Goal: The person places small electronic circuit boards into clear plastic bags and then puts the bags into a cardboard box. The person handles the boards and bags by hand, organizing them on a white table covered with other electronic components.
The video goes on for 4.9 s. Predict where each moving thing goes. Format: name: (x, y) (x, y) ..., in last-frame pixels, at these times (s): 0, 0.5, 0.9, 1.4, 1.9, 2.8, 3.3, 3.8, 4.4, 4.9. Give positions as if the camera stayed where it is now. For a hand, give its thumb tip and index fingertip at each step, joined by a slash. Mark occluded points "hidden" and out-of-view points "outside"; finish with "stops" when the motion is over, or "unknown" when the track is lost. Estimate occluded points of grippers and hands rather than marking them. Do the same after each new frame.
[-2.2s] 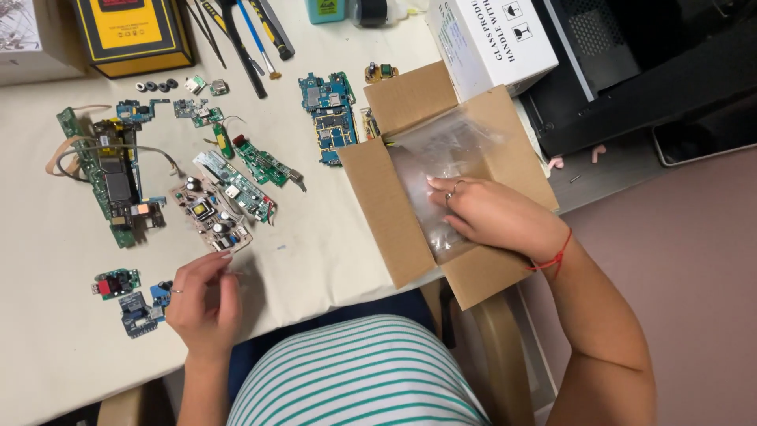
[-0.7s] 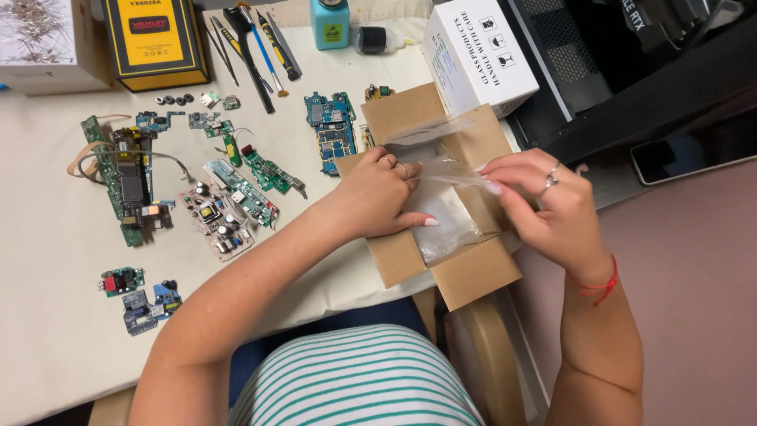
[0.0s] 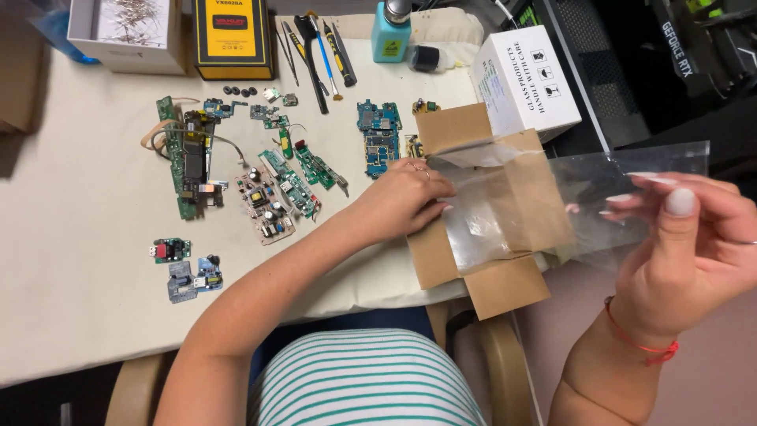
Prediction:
clear plastic bag: (580, 204) (381, 292) (274, 283) (225, 179) (175, 199) (131, 205) (100, 221) (108, 216) (111, 214) (63, 227)
left hand: (449, 205)/(452, 198) (405, 247)/(403, 213) (278, 254)/(292, 236) (210, 225)/(198, 227) (166, 243)/(105, 179) (69, 207)/(70, 209) (188, 269)/(165, 236) (198, 257)/(193, 247) (165, 255)/(161, 245) (51, 258)/(37, 250)
right hand: (682, 189)/(668, 190) (375, 317)/(382, 320) (265, 290)/(266, 288) (234, 221)/(235, 221) (223, 228)/(220, 230) (206, 234)/(218, 238) (193, 244)/(214, 241) (195, 245)/(210, 243) (190, 245)/(191, 244) (186, 255)/(193, 252)

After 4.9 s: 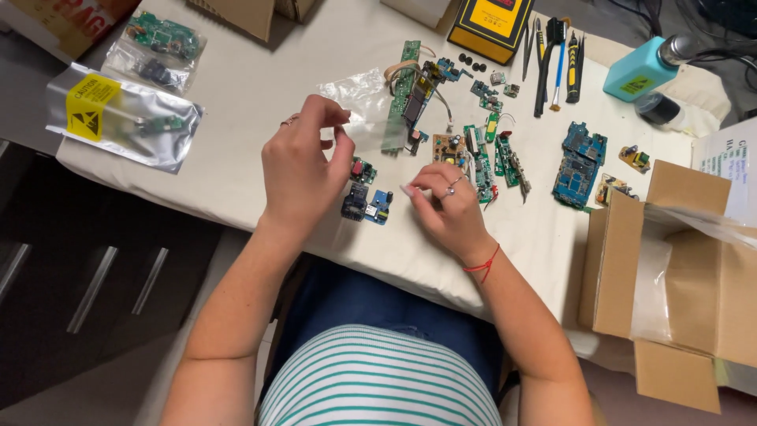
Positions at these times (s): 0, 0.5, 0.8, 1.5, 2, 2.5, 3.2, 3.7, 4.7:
clear plastic bag: (364, 112) (359, 119) (356, 129) (393, 157) (408, 198) (419, 217) (428, 224) (444, 192) (465, 183)
small blue circuit board: (378, 207) (381, 210) (386, 215) (467, 179) (419, 201) (420, 210) (408, 244) (413, 235) (445, 207)
left hand: (336, 133)/(342, 122) (341, 135)/(352, 130) (360, 137)/(348, 146) (367, 181)/(372, 169) (387, 216)/(410, 193) (400, 229)/(425, 213) (408, 218)/(429, 178) (423, 216)/(423, 205) (426, 208)/(431, 193)
right hand: (407, 186)/(414, 186) (371, 230)/(384, 192) (383, 223)/(390, 205) (460, 192)/(465, 170) (430, 214)/(418, 207) (438, 224)/(431, 219) (451, 220)/(447, 223) (486, 182)/(492, 193) (481, 201)/(469, 194)

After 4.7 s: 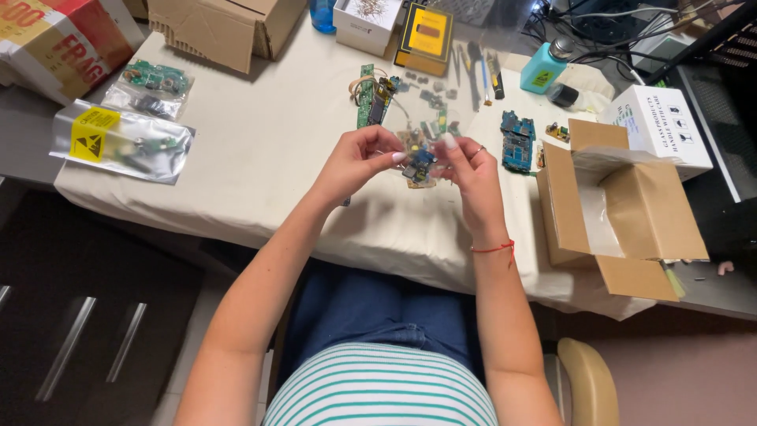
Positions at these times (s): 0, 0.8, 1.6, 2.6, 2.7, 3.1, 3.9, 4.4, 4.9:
clear plastic bag: (432, 130) (426, 153) (424, 156) (428, 159) (429, 160) (419, 160) (412, 157) (425, 145) (430, 151)
small blue circuit board: (420, 161) (429, 165) (423, 165) (442, 166) (444, 167) (436, 165) (424, 162) (425, 165) (426, 187)
left hand: (406, 157)/(407, 146) (402, 139)/(401, 137) (410, 155)/(411, 156) (419, 160)/(384, 126) (428, 170)/(403, 113) (438, 187)/(432, 152) (420, 184)/(415, 153) (423, 185)/(415, 156) (419, 202)/(417, 186)
right hand: (447, 139)/(437, 142) (455, 140)/(451, 142) (465, 142)/(455, 153) (471, 143)/(472, 150) (472, 145)/(473, 153) (458, 144)/(467, 151) (437, 163)/(405, 177) (435, 175)/(445, 141) (453, 174)/(443, 147)

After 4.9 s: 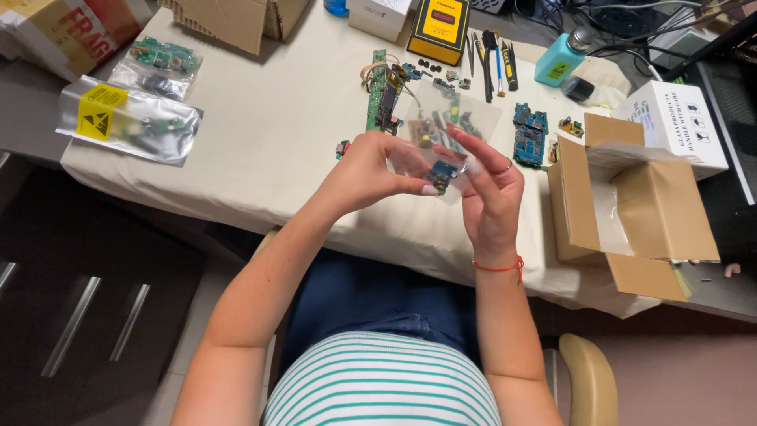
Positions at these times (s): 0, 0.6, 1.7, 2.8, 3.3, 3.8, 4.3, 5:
clear plastic bag: (447, 138) (446, 139) (450, 139) (440, 137) (446, 138) (439, 153) (431, 146) (299, 74)
small blue circuit board: (441, 175) (442, 171) (451, 174) (445, 162) (442, 163) (444, 163) (434, 159) (311, 82)
left hand: (433, 191)/(431, 174) (432, 184)/(432, 162) (444, 175)/(445, 159) (442, 150)/(445, 148) (435, 147)/(444, 146) (438, 144)/(447, 141) (424, 135)/(427, 130) (295, 66)/(279, 57)
right hand: (470, 163)/(460, 134) (463, 151)/(463, 146) (478, 149)/(477, 146) (472, 156)/(501, 154) (464, 163)/(471, 138) (466, 161)/(472, 144) (462, 159)/(459, 150) (332, 94)/(337, 84)

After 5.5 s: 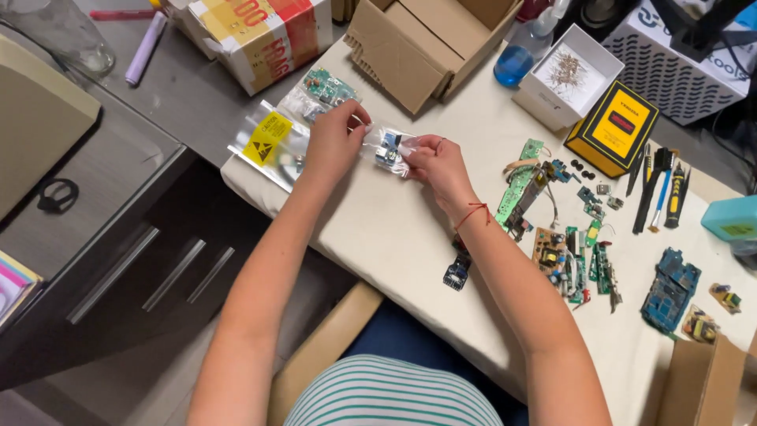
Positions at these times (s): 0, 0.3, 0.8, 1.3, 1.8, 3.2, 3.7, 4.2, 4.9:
clear plastic bag: (388, 149) (374, 94) (363, 69) (359, 72) stops
small blue circuit board: (389, 149) (376, 98) (363, 69) (357, 71) (361, 77) stops
left hand: (365, 127)/(368, 121) (350, 67)/(360, 64) (324, 53)/(346, 47) (328, 55)/(336, 46) (433, 122)/(436, 116) (665, 407)/(669, 404) (664, 399)/(668, 397) (678, 361)/(685, 363) (684, 425)/(737, 362)
right hand: (403, 156)/(406, 146) (390, 104)/(395, 102) (374, 72)/(382, 74) (380, 77)/(390, 95) (518, 220)/(522, 224) outside outside outside outside

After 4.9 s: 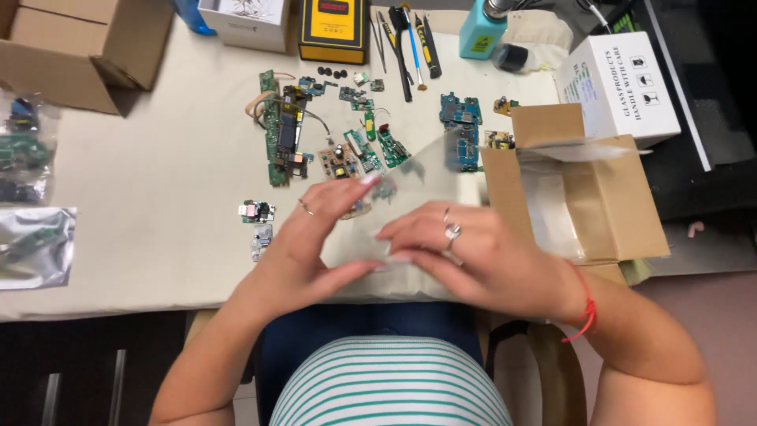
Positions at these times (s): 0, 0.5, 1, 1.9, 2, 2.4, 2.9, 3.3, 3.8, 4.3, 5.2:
clear plastic bag: (408, 207) (372, 207) (271, 144) (240, 160) (239, 163) (249, 172) (258, 178) stops
left hand: (380, 265)/(368, 187) (298, 204)/(303, 195) (171, 130)/(170, 139) (304, 236)/(299, 207) (308, 243)/(299, 218) (304, 250)/(299, 232) (303, 250)/(300, 241) (291, 248)/(291, 243) (298, 252)/(295, 253) (284, 248)/(283, 247) (281, 243)/(282, 237)
right hand: (401, 261)/(390, 250) (458, 201)/(459, 199) (370, 159)/(375, 159) (323, 208)/(323, 208) (320, 216)/(318, 214) (318, 227)/(317, 225) (310, 237)/(312, 235) (309, 240)/(311, 237) (313, 233)/(309, 234) (317, 232)/(326, 240) (397, 188)/(396, 178)

